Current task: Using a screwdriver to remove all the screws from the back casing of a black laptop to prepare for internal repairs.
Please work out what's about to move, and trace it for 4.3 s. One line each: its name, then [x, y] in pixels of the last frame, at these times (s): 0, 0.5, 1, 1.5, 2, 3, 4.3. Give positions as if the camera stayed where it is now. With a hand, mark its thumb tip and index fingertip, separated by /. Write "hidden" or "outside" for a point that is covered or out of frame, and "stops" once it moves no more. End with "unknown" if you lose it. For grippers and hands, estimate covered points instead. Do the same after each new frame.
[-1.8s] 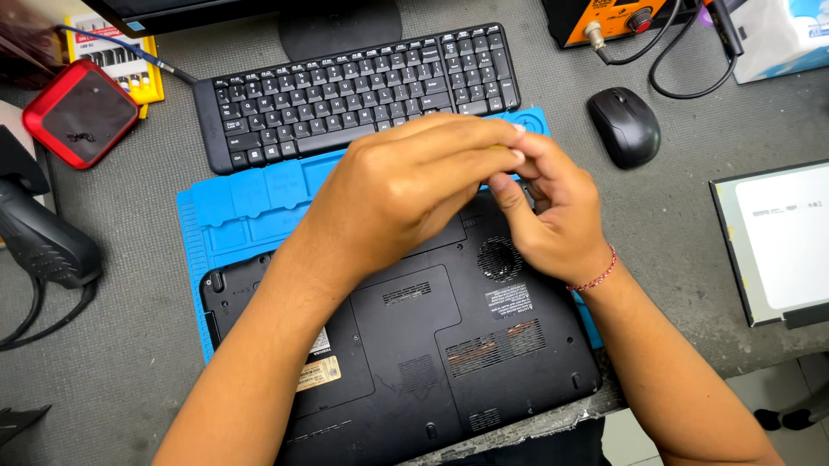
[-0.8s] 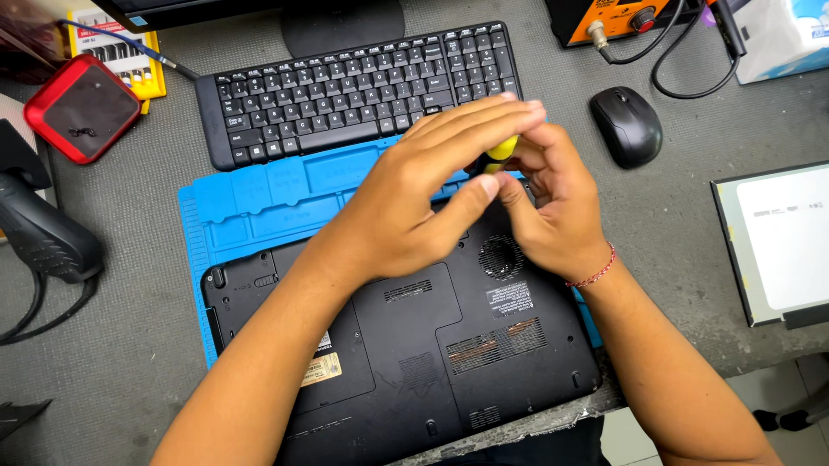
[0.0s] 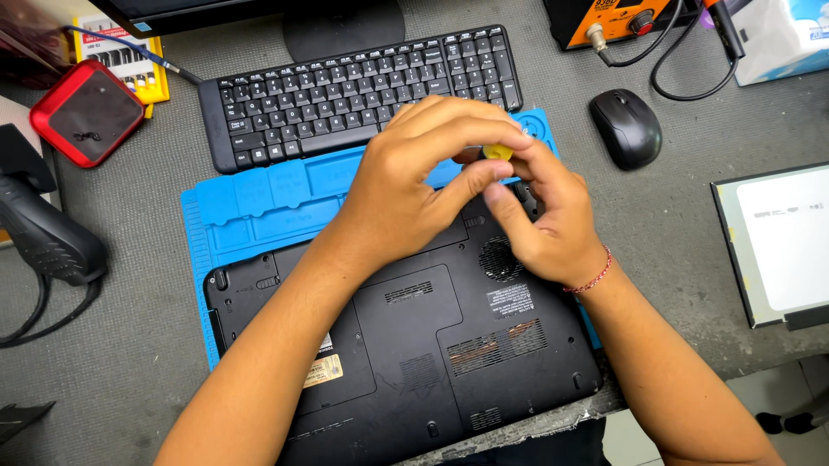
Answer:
yellow and black screwdriver: [496, 154] [556, 126] [555, 124] [553, 131] [558, 137] [535, 163] [548, 150]
small black screw: hidden [470, 194] [486, 179] [470, 177] [468, 179] hidden hidden
left hand: [509, 161]/[522, 143] [456, 192]/[488, 156] [475, 202]/[480, 186] [465, 181]/[469, 182] [459, 175]/[462, 172] [468, 185]/[470, 177] [359, 143]/[361, 146]
right hand: [490, 188]/[490, 139] [550, 136]/[562, 93] [560, 123]/[552, 100] [555, 128]/[556, 111] [557, 125]/[564, 124] [514, 157]/[551, 155] [552, 134]/[557, 133]

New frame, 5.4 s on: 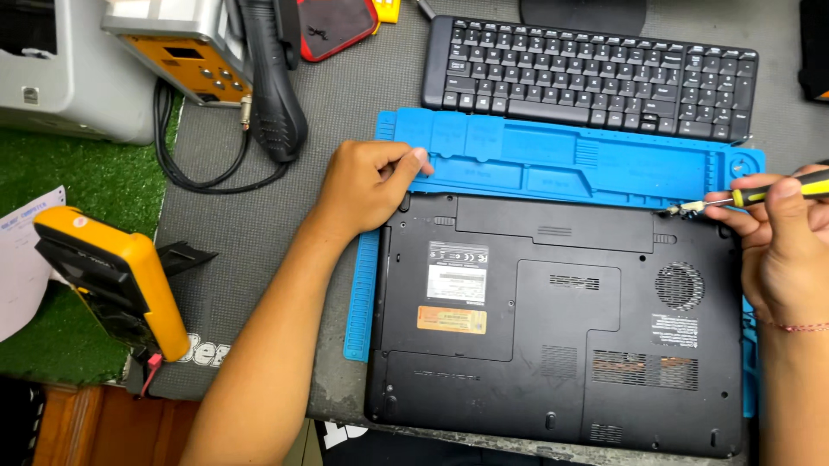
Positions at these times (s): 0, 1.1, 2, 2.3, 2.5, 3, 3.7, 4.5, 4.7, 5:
yellow and black screwdriver: [767, 194] [477, 142] [470, 173] [480, 165] [459, 164] [463, 156] [455, 148] [461, 174] [442, 185] [452, 175]
left hand: [422, 152]/[430, 176] [423, 149]/[430, 172] [417, 144]/[434, 135] [450, 167]/[482, 135] [468, 173]/[469, 115] [444, 172]/[485, 125] [437, 163]/[467, 94] [487, 190]/[476, 142] [501, 216]/[439, 158] [478, 180]/[460, 149]
right hand: [791, 179]/[796, 176] [450, 163]/[491, 127] [437, 208]/[479, 181] [474, 188]/[495, 188] [451, 204]/[444, 156] [452, 180]/[445, 161] [456, 173]/[455, 163] [469, 185]/[453, 173] [446, 188]/[443, 177] [465, 186]/[458, 173]

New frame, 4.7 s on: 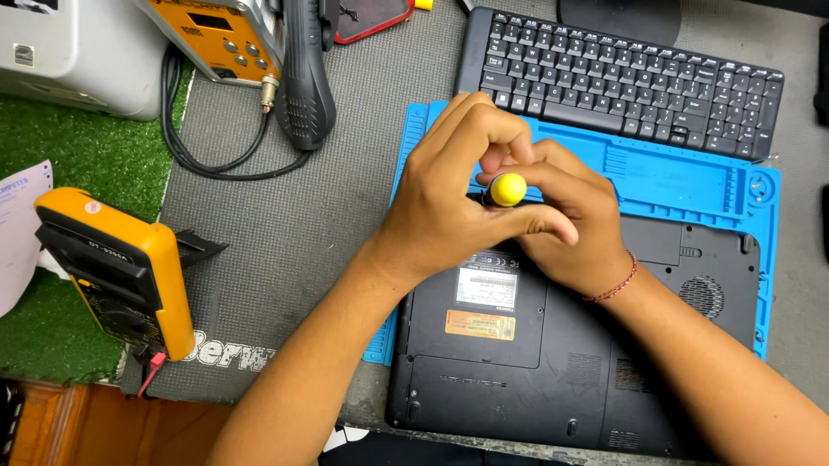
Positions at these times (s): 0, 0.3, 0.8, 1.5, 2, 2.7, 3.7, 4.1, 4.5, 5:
yellow and black screwdriver: [503, 192] [515, 182] [539, 156] [526, 181] [522, 164] [584, 113] [562, 148] [558, 155] [563, 140] [538, 134]
left hand: [583, 232]/[519, 165] [556, 191]/[540, 157] [523, 162]/[550, 125] [554, 197]/[538, 148] [463, 148]/[456, 154] [460, 147]/[462, 152] [492, 144]/[495, 139] [500, 156]/[499, 149] [477, 150]/[472, 128] [429, 182]/[429, 175]
right hand: [494, 193]/[494, 181] [521, 193]/[510, 178] [520, 183]/[522, 141] [502, 199]/[508, 161] [518, 185]/[523, 132] [594, 112]/[585, 93] [548, 162]/[580, 153] [543, 168]/[577, 159] [555, 153]/[582, 123] [531, 143]/[546, 103]

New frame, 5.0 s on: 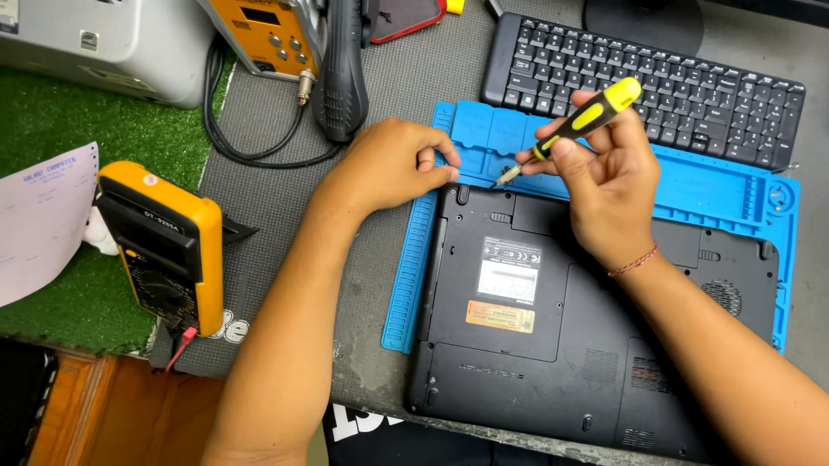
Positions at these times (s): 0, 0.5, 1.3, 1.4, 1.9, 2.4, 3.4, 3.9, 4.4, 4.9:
yellow and black screwdriver: [567, 132] [482, 137] [471, 169] [478, 165] [464, 148] [488, 148] [483, 151] [499, 131] [563, 92] [563, 93]
left hand: [456, 177]/[456, 170] [453, 174]/[455, 170] [450, 122]/[497, 78] [466, 149]/[515, 131] [537, 181]/[464, 130] [535, 168]/[487, 124] [539, 205]/[480, 125] [478, 142]/[486, 74] [473, 157]/[487, 146] [476, 144]/[476, 133]
right hand: [560, 140]/[576, 104] [469, 159]/[484, 107] [459, 188]/[462, 173] [471, 185]/[472, 187] [447, 191]/[469, 154] [468, 173]/[462, 157] [467, 177]/[473, 166] [482, 165]/[485, 130] [566, 91]/[562, 67] [561, 100]/[570, 69]

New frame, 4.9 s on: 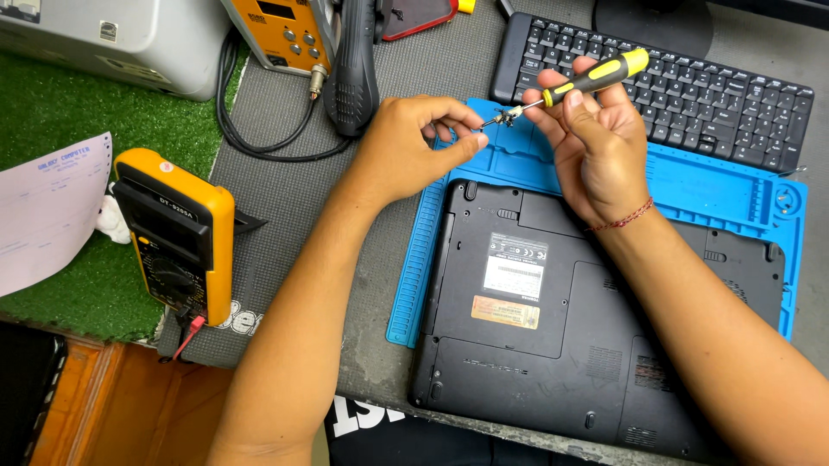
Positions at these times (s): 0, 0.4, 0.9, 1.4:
yellow and black screwdriver: [570, 89] [558, 100] [549, 115] [551, 114]
right hand: [568, 96]/[577, 66] [553, 108]/[565, 81] [541, 130]/[559, 101] [543, 128]/[562, 97]

